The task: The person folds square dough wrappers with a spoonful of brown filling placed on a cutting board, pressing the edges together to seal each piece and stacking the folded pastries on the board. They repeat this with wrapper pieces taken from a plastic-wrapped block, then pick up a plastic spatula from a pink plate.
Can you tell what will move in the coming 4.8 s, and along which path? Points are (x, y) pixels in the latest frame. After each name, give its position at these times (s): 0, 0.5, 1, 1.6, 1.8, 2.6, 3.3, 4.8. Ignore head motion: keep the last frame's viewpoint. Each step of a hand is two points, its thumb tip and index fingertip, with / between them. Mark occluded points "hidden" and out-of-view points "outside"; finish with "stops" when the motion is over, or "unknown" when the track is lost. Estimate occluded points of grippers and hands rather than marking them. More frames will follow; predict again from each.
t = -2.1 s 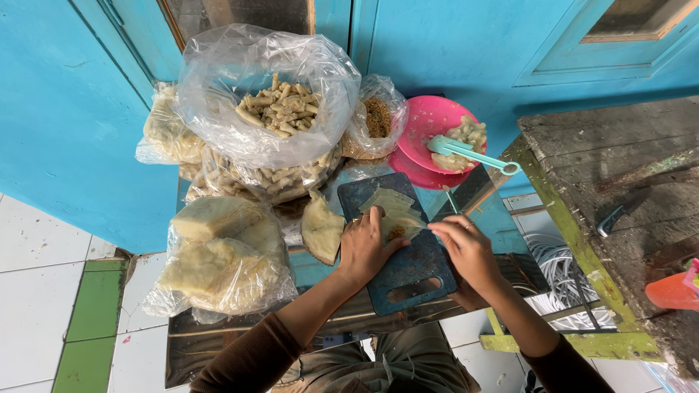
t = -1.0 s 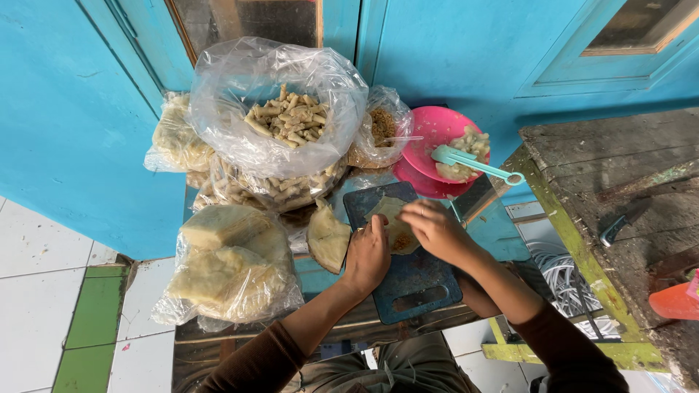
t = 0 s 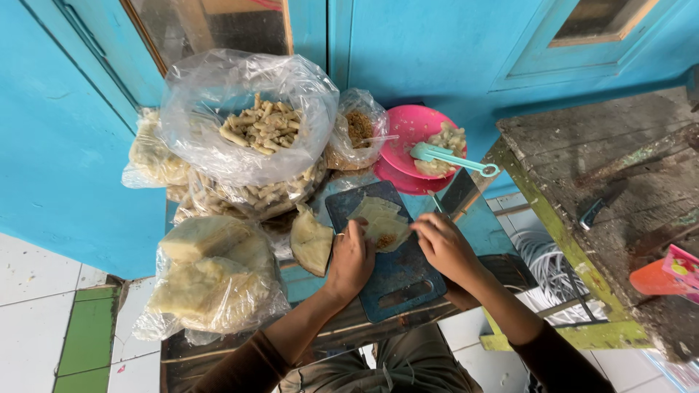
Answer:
left hand: (371, 240)/(364, 224) (380, 253)/(370, 224) (380, 248)/(380, 235) (377, 249)/(381, 242) (378, 248)/(382, 241) (374, 242)/(372, 234) (371, 236)/(367, 236) (366, 227)/(368, 225)
right hand: (419, 235)/(415, 228) (403, 232)/(411, 225) (399, 237)/(392, 234) (401, 233)/(396, 230) (400, 240)/(390, 238) (381, 237)/(390, 231) (389, 235)/(391, 229) (386, 224)/(384, 218)

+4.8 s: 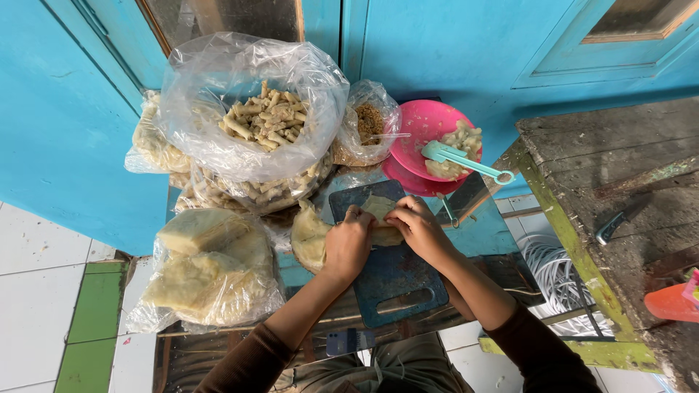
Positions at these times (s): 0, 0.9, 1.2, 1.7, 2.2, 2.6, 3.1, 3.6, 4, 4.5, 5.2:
small clear plastic spoon: (389, 135) (378, 139) (374, 140) (381, 136) (380, 135) (399, 168) (403, 224) (404, 174) (382, 131) (393, 143) (408, 225)
thin dough wrapper: (381, 223) (317, 72) hidden hidden hidden hidden hidden hidden hidden hidden hidden
left hand: (371, 224)/(373, 222) (378, 234)/(365, 225) (377, 232)/(371, 225) (377, 230)/(376, 224) (376, 234)/(370, 212) (383, 238)/(371, 212) (393, 240)/(370, 209) (388, 241)/(368, 206) (390, 230)/(369, 209) (389, 238)/(369, 208) (379, 225)/(366, 208)
right hand: (391, 222)/(390, 216) (362, 86)/(368, 79) (379, 140)/(380, 134) (392, 131)/(386, 131) (391, 128)/(388, 124) (422, 173)/(417, 167) (427, 233)/(420, 221) (429, 179)/(425, 171) (397, 135)/(387, 126) (414, 145)/(412, 140) (429, 227)/(425, 220)

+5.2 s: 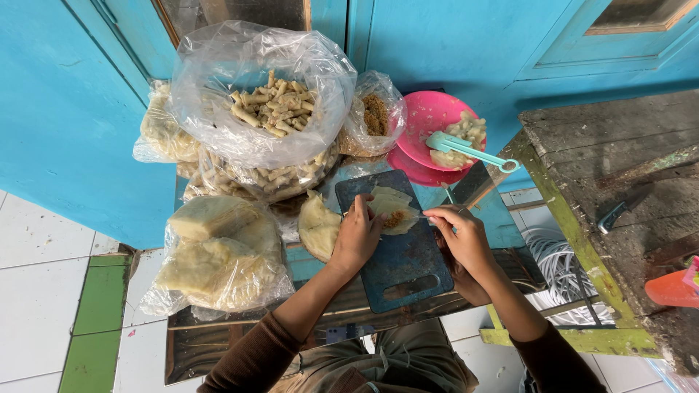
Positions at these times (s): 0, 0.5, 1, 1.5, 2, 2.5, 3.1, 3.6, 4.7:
small clear plastic spoon: (412, 216) (419, 215) (417, 217) (387, 122) (393, 131) stops
left hand: (383, 216)/(370, 200) (381, 214)/(370, 200) (374, 210)/(370, 199) (380, 218)/(373, 201) (379, 213)/(378, 201) (384, 242)/(388, 227) (385, 221)/(377, 206) (387, 225)/(381, 220) (386, 222)/(379, 219)
right hand: (432, 217)/(428, 211) (439, 216)/(434, 209) (435, 219)/(432, 214) (404, 124)/(403, 112) (412, 219)/(424, 211) (402, 226)/(400, 217) (391, 223)/(396, 217) (395, 219)/(395, 213) (396, 217)/(397, 210)

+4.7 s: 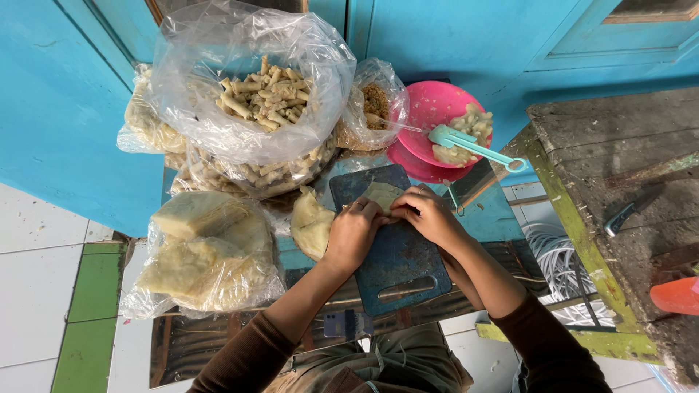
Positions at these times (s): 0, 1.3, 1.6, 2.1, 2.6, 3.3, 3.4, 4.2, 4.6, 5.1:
small clear plastic spoon: (394, 123) (394, 123) (394, 123) (383, 119) (389, 109) (389, 117) (394, 114) (395, 199) (399, 201) (410, 205)
thin dough wrapper: (384, 204) (390, 187) (404, 87) hidden hidden hidden hidden hidden hidden hidden
left hand: (385, 218)/(377, 215) (358, 219)/(357, 200) (364, 210)/(364, 198) (363, 210)/(364, 199) (369, 204)/(364, 200) (371, 203)/(370, 202) (371, 203)/(372, 195) (390, 214)/(363, 186) (390, 220)/(364, 187) (391, 221)/(366, 184)
right hand: (395, 213)/(396, 206) (407, 185)/(391, 172) (418, 99)/(423, 97) (395, 118)/(398, 107) (405, 108)/(403, 106) (399, 113)/(398, 108) (408, 114)/(408, 107) (411, 203)/(410, 197) (420, 201)/(418, 195) (434, 204)/(430, 198)

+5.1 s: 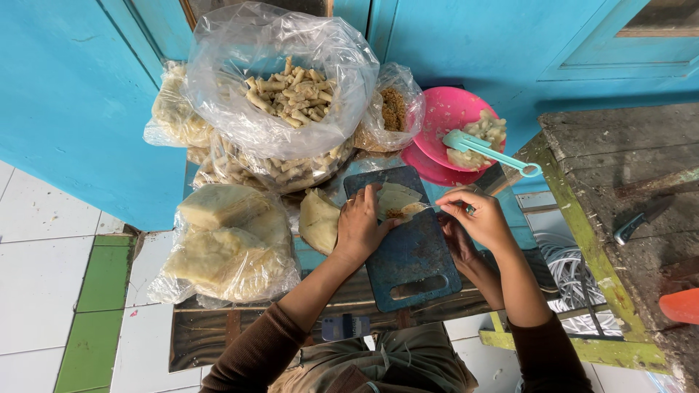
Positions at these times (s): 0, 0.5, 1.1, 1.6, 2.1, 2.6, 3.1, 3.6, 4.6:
small clear plastic spoon: (421, 207) (419, 209) (412, 188) (413, 121) stops
left hand: (401, 222)/(378, 185) (383, 209)/(378, 187) (373, 205)/(374, 188) (380, 207)/(376, 186) (383, 229)/(378, 195) (382, 225)/(383, 207) (387, 210)/(383, 202) (386, 209)/(384, 207) (384, 202)/(377, 202)
right hand: (444, 208)/(441, 201) (441, 210)/(437, 204) (434, 192)/(430, 186) (404, 163)/(415, 162) (406, 200)/(413, 195) (403, 192)/(406, 189) (400, 199)/(397, 186) (399, 202)/(399, 183) (396, 203)/(390, 186)

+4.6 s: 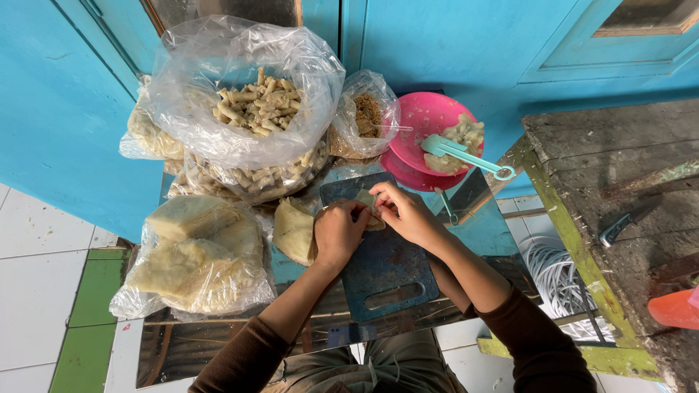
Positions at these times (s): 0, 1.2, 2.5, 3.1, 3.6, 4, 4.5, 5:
right hand: (381, 210)/(373, 192) (383, 219)/(379, 215) (375, 213)/(379, 204) (381, 214)/(383, 208) (381, 207)/(385, 205) (379, 209)/(382, 205) stops

